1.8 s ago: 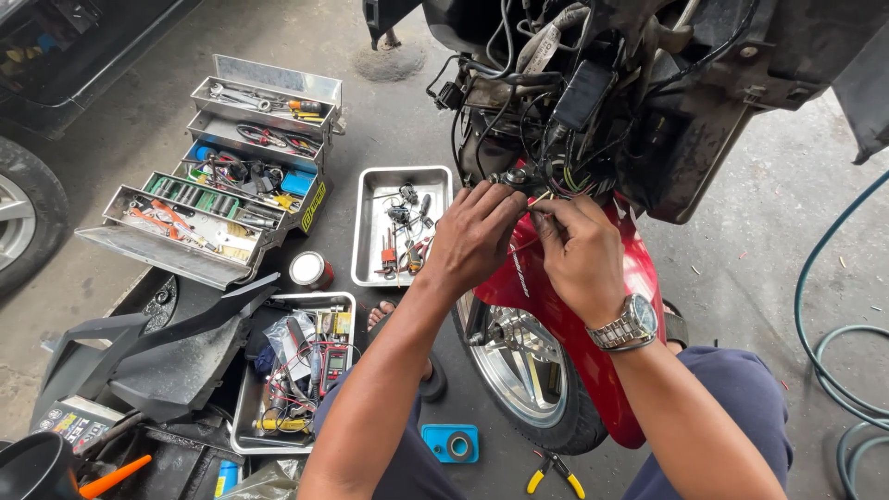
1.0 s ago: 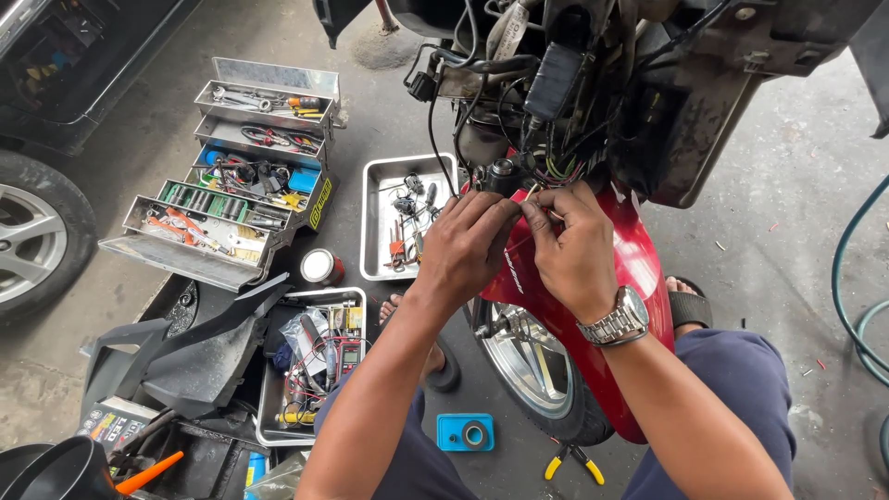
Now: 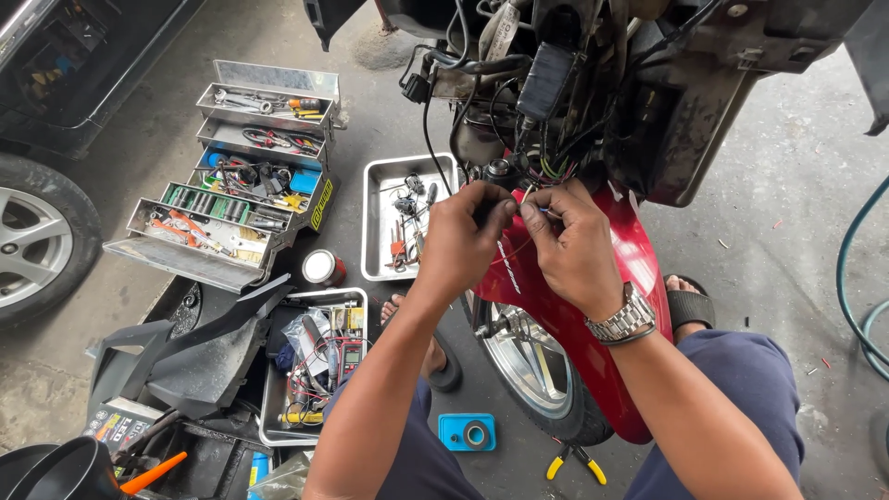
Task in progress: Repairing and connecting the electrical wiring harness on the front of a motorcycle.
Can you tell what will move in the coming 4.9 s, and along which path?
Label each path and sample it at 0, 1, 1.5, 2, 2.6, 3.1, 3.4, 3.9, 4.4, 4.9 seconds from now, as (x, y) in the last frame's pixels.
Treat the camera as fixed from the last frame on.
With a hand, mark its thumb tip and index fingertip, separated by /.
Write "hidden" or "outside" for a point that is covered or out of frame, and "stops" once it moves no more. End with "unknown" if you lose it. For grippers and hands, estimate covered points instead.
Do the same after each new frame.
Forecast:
left hand: (511, 203)/(512, 201) (514, 211)/(518, 205) (502, 196)/(499, 198) (510, 214)/(519, 210) (498, 211)/(508, 201) (502, 210)/(509, 195) (503, 212)/(514, 205) (526, 218)/(526, 214) (513, 211)/(514, 210) (519, 217)/(522, 207)
right hand: (525, 200)/(524, 204) (525, 203)/(527, 206) (527, 202)/(529, 205) (527, 203)/(528, 205) (525, 211)/(521, 205) (523, 213)/(520, 207) (537, 214)/(529, 205) (541, 218)/(533, 208) (542, 217)/(538, 215) (536, 212)/(537, 212)

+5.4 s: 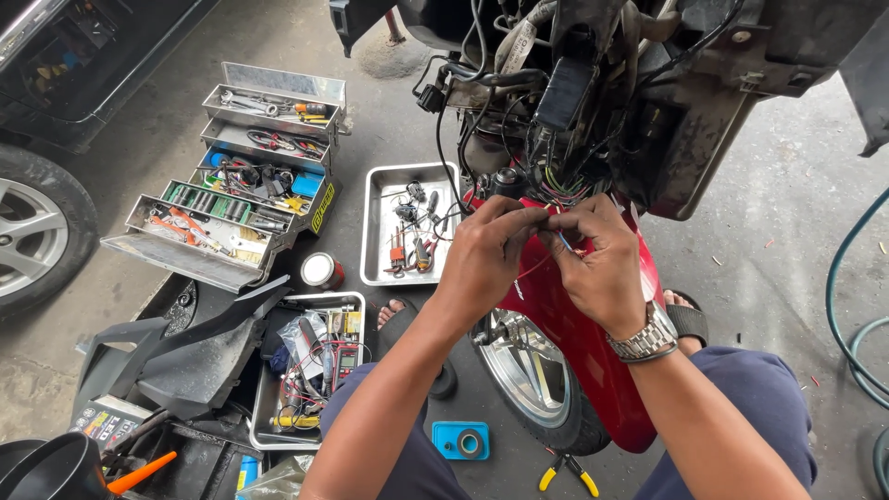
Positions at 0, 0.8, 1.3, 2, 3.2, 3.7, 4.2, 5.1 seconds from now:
left hand: (527, 221)/(547, 212) (540, 225)/(550, 221) (531, 221)/(534, 214) (522, 217)/(524, 209) (531, 215)/(531, 231) (515, 222)/(531, 210) (511, 214)/(518, 211) (516, 231)/(531, 217)
right hand: (541, 231)/(546, 224) (562, 223)/(549, 207) (528, 231)/(535, 211) (534, 216)/(534, 210) (540, 217)/(537, 215) (544, 216)/(543, 214) stops

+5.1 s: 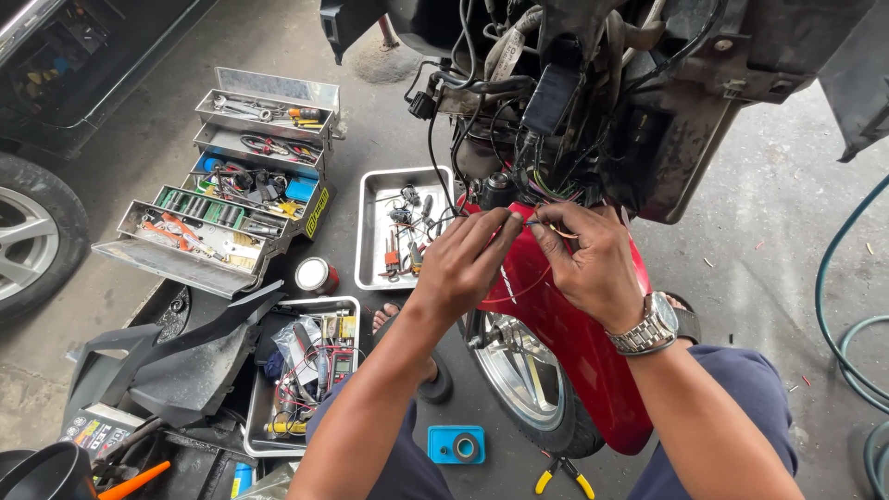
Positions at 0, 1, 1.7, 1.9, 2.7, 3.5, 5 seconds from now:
left hand: (507, 236)/(521, 222) (512, 238)/(512, 213) (504, 211)/(529, 230) (529, 216)/(540, 232) (519, 228)/(534, 225) (513, 215)/(528, 216) (440, 444)/(439, 428)
right hand: (535, 222)/(533, 222) (535, 225)/(535, 224) (547, 237)/(549, 236) (544, 240)/(546, 238) (547, 241)/(548, 240) (539, 250)/(540, 247) unknown

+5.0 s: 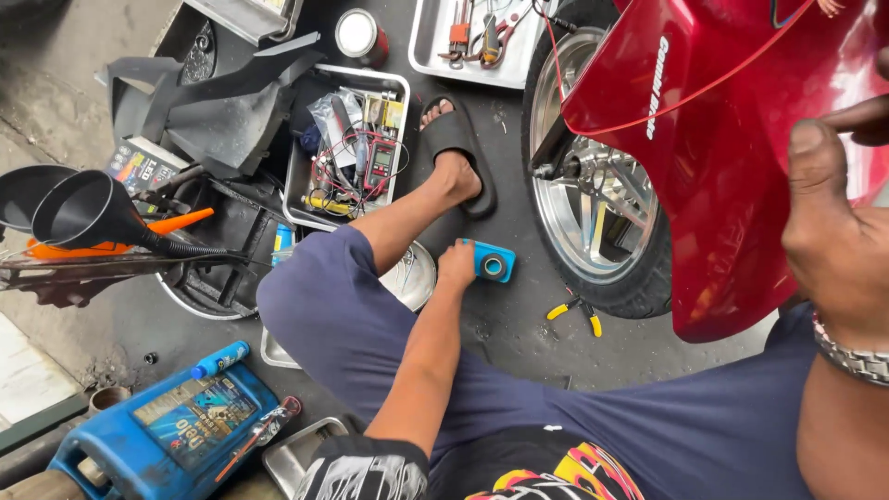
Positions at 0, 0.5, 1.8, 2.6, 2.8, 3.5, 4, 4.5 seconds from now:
bunch of thin colored harness wires: (822, 8) (822, 8) (822, 8) (822, 8) outside outside outside outside
black electrical tape roll: (492, 265) (496, 224) (696, 150) (844, 90) outside hidden hidden hidden
left hand: (467, 263)/(471, 248) (495, 239)/(501, 229) (677, 159)/(699, 161) (721, 48)/outside outside outside outside outside

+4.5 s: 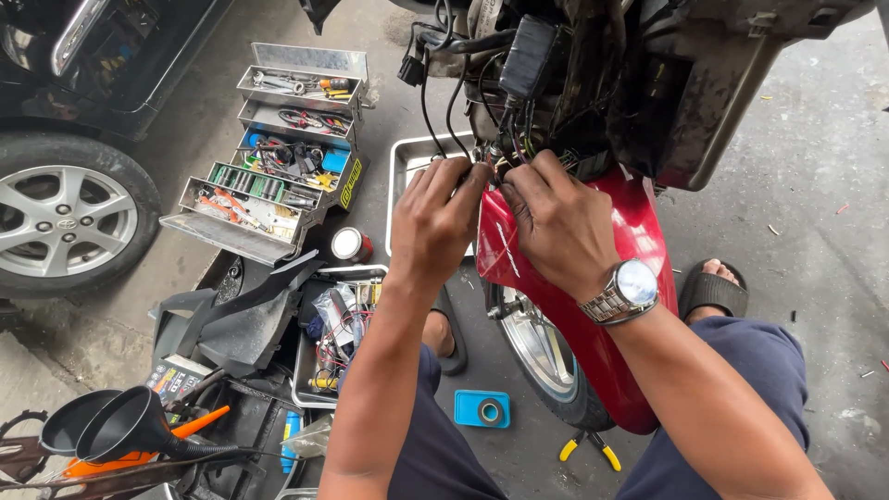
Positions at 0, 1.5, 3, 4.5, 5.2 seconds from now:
bunch of thin colored harness wires: (497, 165) (503, 171) (506, 179) (515, 189) (509, 178)
left hand: (476, 173)/(488, 170) (493, 172)/(485, 171) (471, 159)/(474, 176) (514, 197)/(507, 187) (503, 190)/(501, 185)
right hand: (500, 181)/(509, 187) (514, 187)/(514, 197) (516, 190)/(519, 198) (520, 209)/(515, 216) (520, 196)/(518, 180)

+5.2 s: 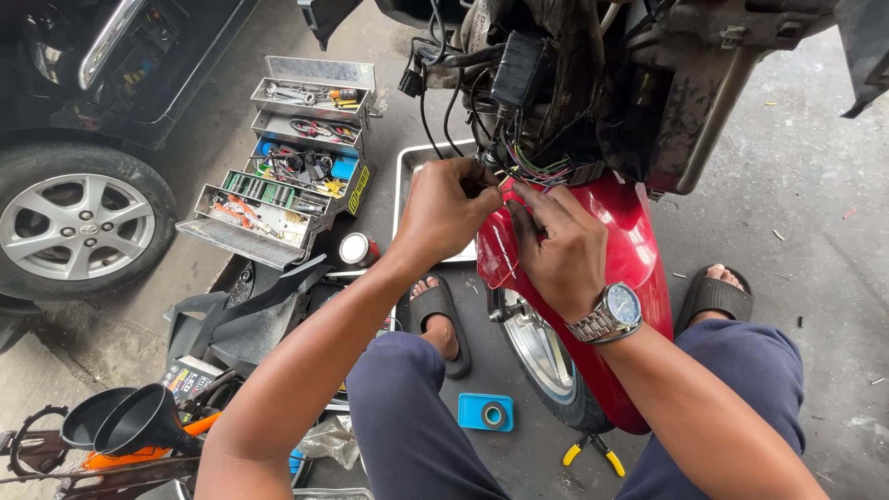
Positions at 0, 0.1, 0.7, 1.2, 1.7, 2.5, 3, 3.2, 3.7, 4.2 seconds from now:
bunch of thin colored harness wires: (503, 183) (505, 182) (504, 181) (507, 184) (510, 189) (513, 190) (516, 198) (515, 202) (510, 197) (510, 193)
black electrical tape roll: hidden hidden (539, 215) (537, 215) hidden hidden hidden hidden (563, 232) (555, 223)
left hand: (498, 194)/(497, 190) (497, 194)/(497, 190) (493, 195)/(497, 185) (491, 186)/(501, 180) (496, 201)/(506, 178) (492, 216)/(510, 197) (511, 216)/(514, 208) (508, 217)/(513, 210) (506, 206)/(509, 199) (505, 204)/(509, 195)
right hand: (513, 200)/(511, 185) (512, 198)/(510, 181) (508, 193)/(506, 178) (507, 196)/(504, 198) (518, 195)/(513, 199) (520, 196)/(516, 199) (520, 199)/(519, 211) (521, 202)/(517, 212) (519, 223)/(522, 205) (507, 205)/(515, 205)

